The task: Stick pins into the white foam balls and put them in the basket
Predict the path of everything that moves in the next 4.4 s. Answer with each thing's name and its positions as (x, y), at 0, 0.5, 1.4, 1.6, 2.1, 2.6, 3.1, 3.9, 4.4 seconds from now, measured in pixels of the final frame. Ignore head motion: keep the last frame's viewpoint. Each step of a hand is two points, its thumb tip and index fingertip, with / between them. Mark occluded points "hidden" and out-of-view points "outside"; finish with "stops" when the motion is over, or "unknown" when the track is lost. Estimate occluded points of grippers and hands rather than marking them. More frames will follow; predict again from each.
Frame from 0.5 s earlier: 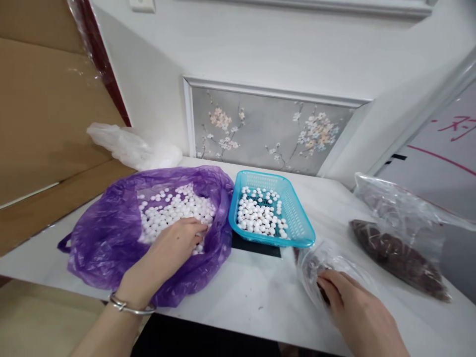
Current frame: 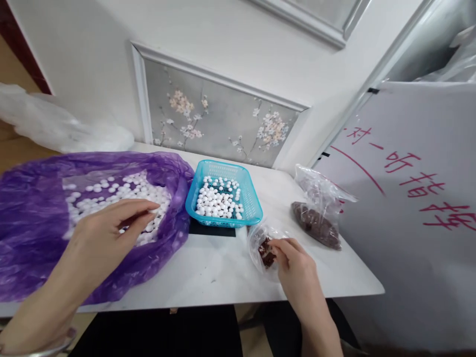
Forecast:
white foam ball: (155, 210) (216, 265) (231, 265) (233, 265) (235, 267) (236, 268) (230, 265) (221, 272) (217, 275)
small brown pin: hidden hidden hidden hidden hidden (270, 247) (240, 282) (224, 282) (220, 286)
left hand: (151, 215)/(156, 211) (219, 264)/(220, 260) (236, 264)/(237, 263) (237, 265)/(236, 262) (237, 268)/(238, 267) (238, 269)/(238, 267) (232, 265)/(234, 262) (224, 273)/(223, 272) (218, 282)/(218, 277)
right hand: (277, 245)/(266, 247) (281, 243)/(274, 244) (277, 248)/(267, 247) (272, 249)/(263, 245) (276, 250)/(265, 247) (275, 251)/(269, 245) (242, 286)/(243, 286) (231, 278)/(231, 282) (225, 281)/(225, 286)

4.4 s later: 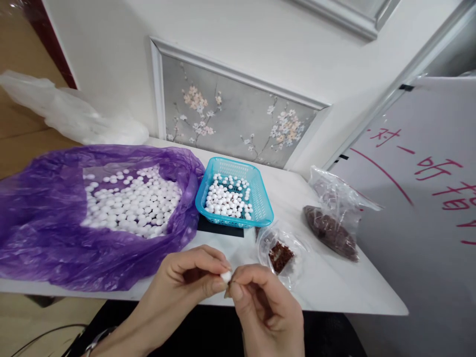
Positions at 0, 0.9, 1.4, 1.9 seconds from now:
white foam ball: (226, 276) (214, 267) (232, 188) hidden
left hand: (227, 283)/(227, 278) (218, 265)/(220, 261) (233, 201)/(237, 190) (166, 203)/(166, 202)
right hand: (233, 283)/(234, 289) (255, 277)/(249, 261) (264, 266)/(263, 252) unknown

